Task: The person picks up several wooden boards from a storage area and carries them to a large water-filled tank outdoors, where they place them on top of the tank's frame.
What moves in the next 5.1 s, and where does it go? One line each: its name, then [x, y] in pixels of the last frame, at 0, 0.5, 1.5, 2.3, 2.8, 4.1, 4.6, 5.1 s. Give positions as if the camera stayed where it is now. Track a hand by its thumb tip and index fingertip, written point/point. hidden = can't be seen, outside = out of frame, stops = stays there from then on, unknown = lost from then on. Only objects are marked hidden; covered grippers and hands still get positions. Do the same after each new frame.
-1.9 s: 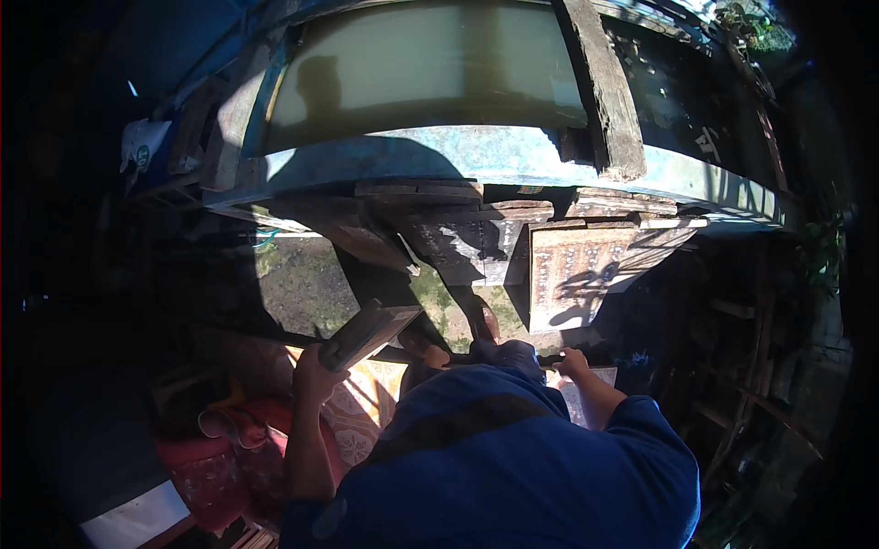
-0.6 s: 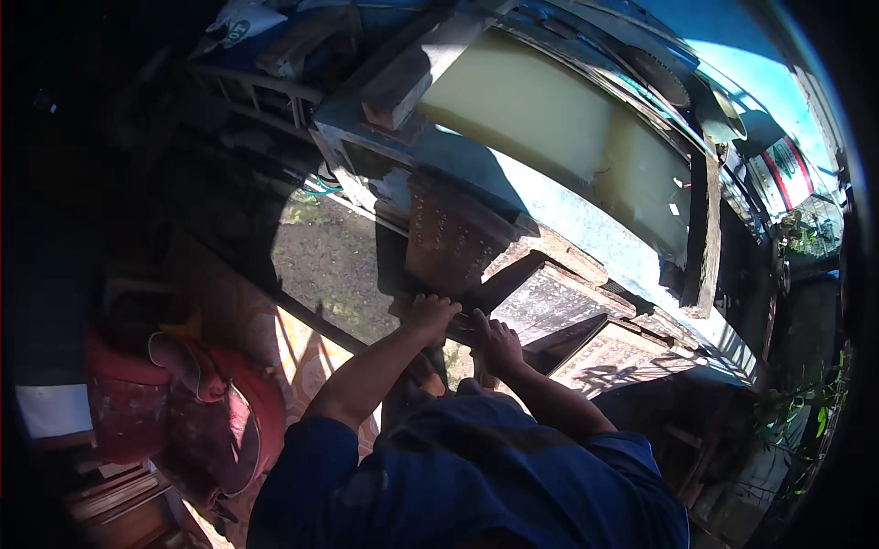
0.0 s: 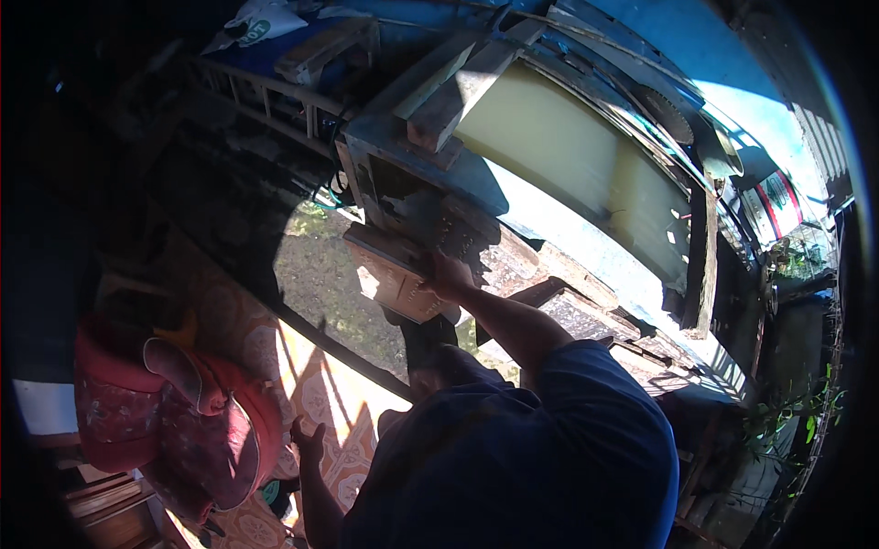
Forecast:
worn brown wooden board: [396, 272] [368, 232] [375, 219] hidden hidden hidden hidden hidden
left hand: [325, 427]/[299, 415] [282, 432]/[268, 429] unknown
right hand: [421, 290]/[431, 256] [384, 249]/[387, 223] [407, 217]/[418, 188] [339, 212]/[350, 217] [269, 153]/[276, 153] [224, 137]/[231, 136] [183, 117]/[187, 118] [172, 111]/[178, 110]

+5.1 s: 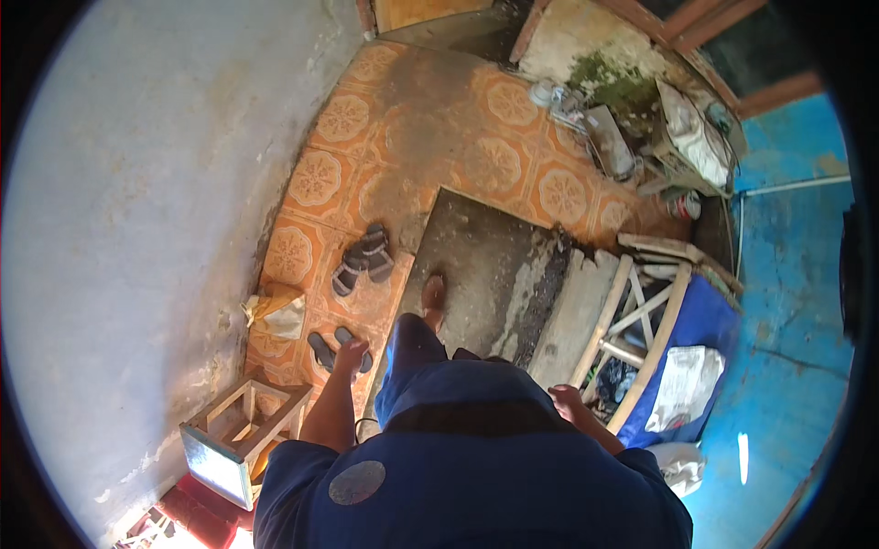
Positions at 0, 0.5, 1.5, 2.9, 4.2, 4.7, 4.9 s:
plywood door: [426, 12] [426, 12] [426, 12] outside outside stops
left hand: [366, 342]/[362, 341] [387, 224]/[380, 225] [364, 114]/[365, 127] outside outside outside outside
right hand: [546, 387]/[549, 385] [540, 236]/[541, 239] [540, 104]/[546, 115] [520, 9]/[526, 20] [603, 16]/[602, 14] [626, 12]/[624, 17] outside

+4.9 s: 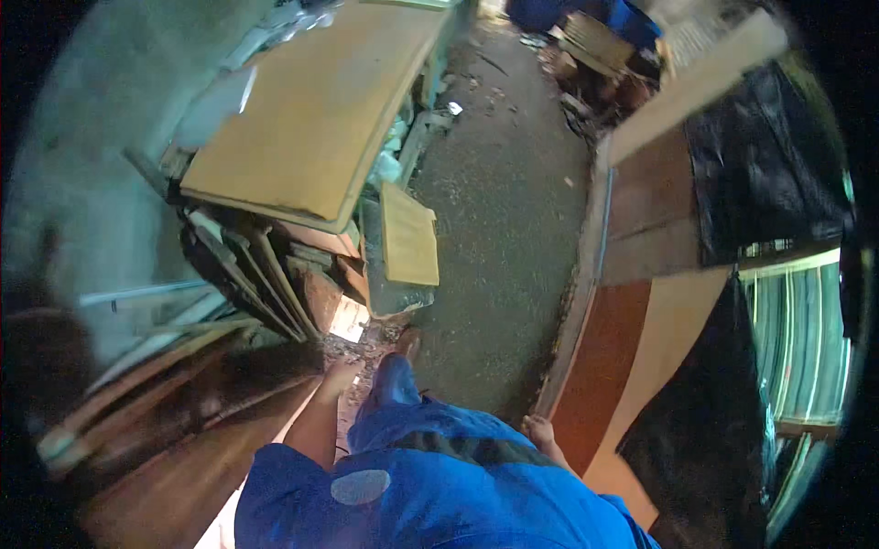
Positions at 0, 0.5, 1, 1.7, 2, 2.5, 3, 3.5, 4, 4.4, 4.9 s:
light tan wooden board: [409, 236] [409, 236] [409, 236] [422, 256] [424, 254] [461, 246] [456, 305] [446, 353] [454, 373] [442, 383] [437, 394]
dark weathered board: [391, 291] [391, 291] [391, 291] [391, 291] [391, 291] [391, 291] [391, 291] [403, 275] [430, 261] [397, 277] [384, 299]
left hand: [367, 362]/[363, 360] [387, 341]/[378, 340] [425, 369]/[408, 372] [492, 377]/[478, 383] [483, 365]/[468, 370] [487, 319]/[461, 319] [468, 324]/[463, 322] [458, 380]/[453, 378] [468, 409]/[463, 409] [460, 424]/[456, 423] [461, 430]/[454, 432]
right hand: [527, 420]/[528, 421] [530, 317]/[535, 310] [506, 264]/[504, 253] [420, 240]/[401, 234] [417, 236]/[403, 233] [469, 245]/[465, 245] [470, 296]/[462, 293] [397, 265]/[390, 264] [447, 254]/[440, 259] [419, 260]/[385, 263] [414, 271]/[394, 256]

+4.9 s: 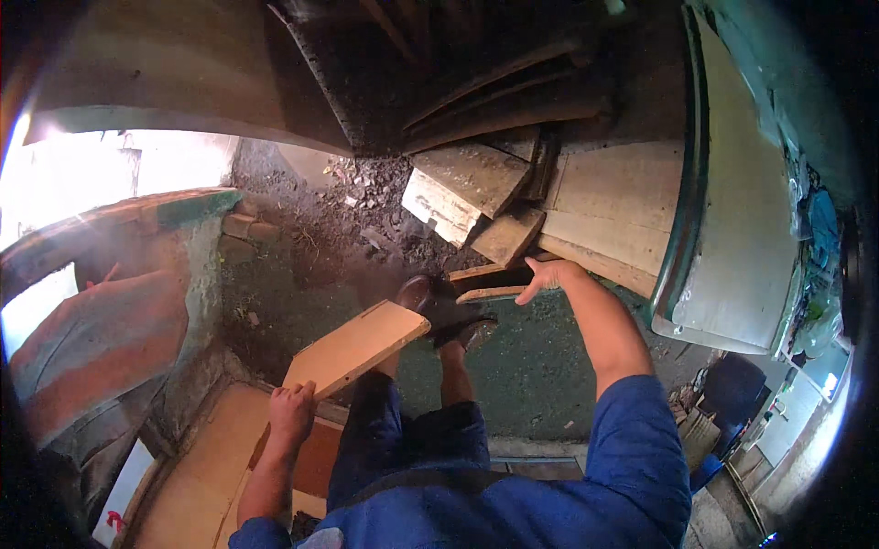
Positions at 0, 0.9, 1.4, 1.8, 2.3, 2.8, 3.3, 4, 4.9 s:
light tan wooden board: [354, 349] [387, 319] [384, 333] [386, 334] [390, 346] [398, 361] [380, 361] [370, 365] [331, 362]
dark weathered board: [497, 292] [523, 368] [522, 384] [532, 407] [532, 407] [532, 407] [532, 407] [534, 438] [524, 397]
dark weathered board: [488, 274] [488, 274] [488, 274] [488, 274] [517, 284] [534, 317] [533, 365] [526, 390] [528, 361]
left hand: [314, 401]/[309, 393] [339, 370]/[335, 362] [339, 383]/[334, 373] [341, 381]/[337, 376] [343, 393]/[342, 378] [350, 400]/[348, 390] [326, 404]/[325, 397] [306, 416]/[311, 402] [286, 412]/[290, 400]
right hand: [523, 306]/[532, 259] [496, 398]/[491, 371] [465, 432]/[479, 402] [474, 396]/[487, 363] [533, 274]/[529, 255] [538, 316]/[533, 306] [543, 404]/[521, 384] [510, 438]/[509, 422] [537, 397]/[542, 384]

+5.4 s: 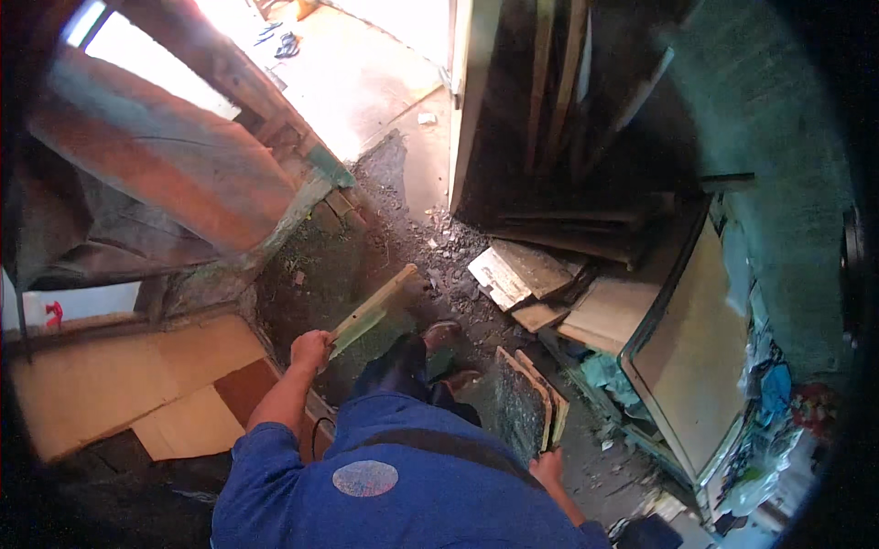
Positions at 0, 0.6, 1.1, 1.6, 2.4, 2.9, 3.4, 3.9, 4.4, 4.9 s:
light tan wooden board: [368, 313] [320, 371] [314, 389] [290, 330] [285, 265] [308, 221] [336, 162] [336, 144] [320, 121] [285, 86]
dark weathered board: [519, 406] [510, 407] [469, 370] [386, 266] [375, 115] [379, 69] [378, 43] [393, 16] outside outside
dark weathered board: [545, 395] [534, 369] [527, 342] [480, 233] [419, 73] [436, 97] [446, 63] [434, 8] [409, 6] outside
left hand: [332, 349]/[327, 344] [297, 404]/[286, 400] [298, 414]/[292, 414] [281, 370]/[277, 372] [270, 306]/[266, 308] [275, 262]/[274, 266] [308, 199]/[310, 202] [322, 170]/[325, 174] [323, 138]/[319, 144] [288, 91]/[284, 99]
right hand: [533, 460]/[542, 454] [529, 432]/[538, 423] [526, 406]/[535, 397] [478, 306]/[490, 289] [413, 114]/[424, 100] [425, 117]/[436, 113] [432, 79]/[445, 76] [428, 19]/[436, 16] [408, 8]/[412, 6] outside

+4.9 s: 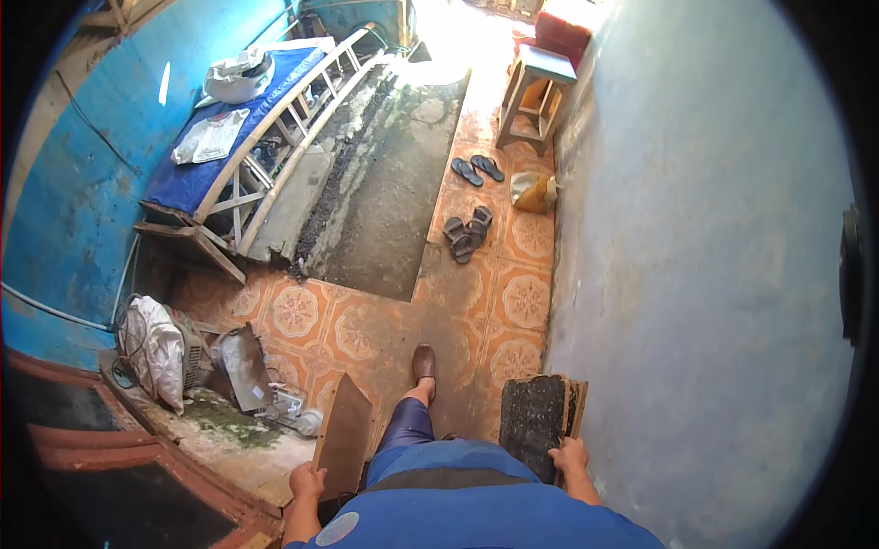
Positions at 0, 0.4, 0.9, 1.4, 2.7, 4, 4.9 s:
light tan wooden board: [342, 436] [346, 363] [328, 282] [324, 225] [349, 82] [393, 39] [435, 16]
dark weathered board: [532, 423] [534, 345] [505, 262] [501, 204] [461, 100] [466, 58] outside
dark weathered board: [577, 409] [582, 336] [543, 254] [537, 195] [485, 99] [480, 60] outside
left hand: [327, 470]/[317, 470] [330, 391]/[318, 392] [309, 313]/[294, 314] [300, 244]/[289, 248] [331, 83]/[324, 84] [374, 34]/[371, 34] [421, 15]/[418, 15]
right hand: [552, 452]/[563, 444] [559, 385]/[572, 374] [528, 293]/[537, 287] [520, 224]/[531, 222] [469, 108]/[478, 111] [466, 60]/[471, 65] outside

